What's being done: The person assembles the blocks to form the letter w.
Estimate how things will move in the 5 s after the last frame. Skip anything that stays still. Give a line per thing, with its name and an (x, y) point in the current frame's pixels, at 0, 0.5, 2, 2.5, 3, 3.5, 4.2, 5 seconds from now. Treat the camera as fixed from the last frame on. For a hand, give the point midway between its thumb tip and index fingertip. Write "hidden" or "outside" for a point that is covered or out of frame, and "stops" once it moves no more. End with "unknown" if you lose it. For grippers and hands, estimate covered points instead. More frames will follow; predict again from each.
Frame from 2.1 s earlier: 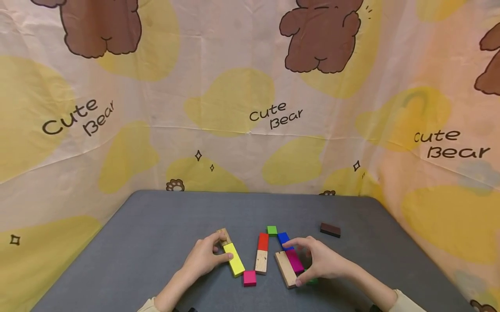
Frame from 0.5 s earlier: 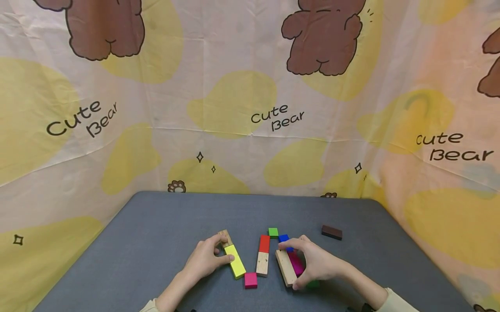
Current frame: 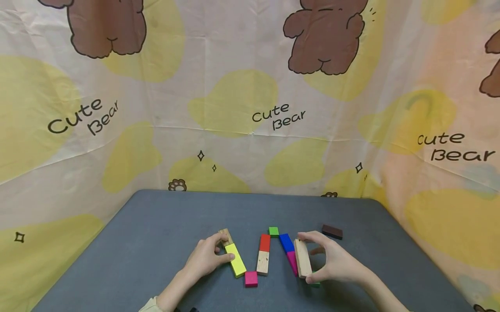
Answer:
long plain wooden block: (302, 258) (329, 255) (322, 259) stops
right hand: (297, 256) (325, 250) (321, 257) (320, 257) (321, 254) (327, 249) (332, 241) (334, 231)

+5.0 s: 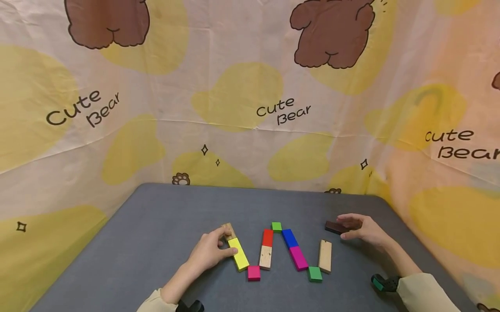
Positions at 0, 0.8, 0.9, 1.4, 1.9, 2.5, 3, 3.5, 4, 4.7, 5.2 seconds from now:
dark brown block: (337, 228) (334, 231) (334, 231) (334, 233) (334, 233) (331, 233) (330, 232) stops
right hand: (338, 227) (336, 232) (335, 231) (334, 231) (334, 231) (333, 230) (331, 228) (328, 229) (327, 230) (327, 228) (333, 228)

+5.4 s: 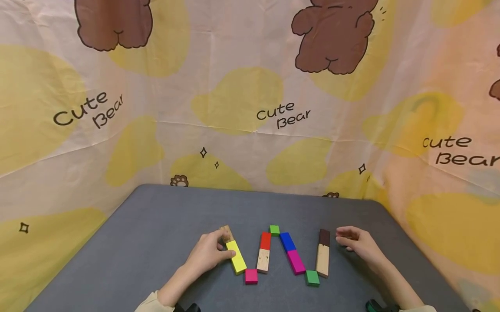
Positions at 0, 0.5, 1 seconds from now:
right hand: (334, 235) (330, 242) (330, 246)

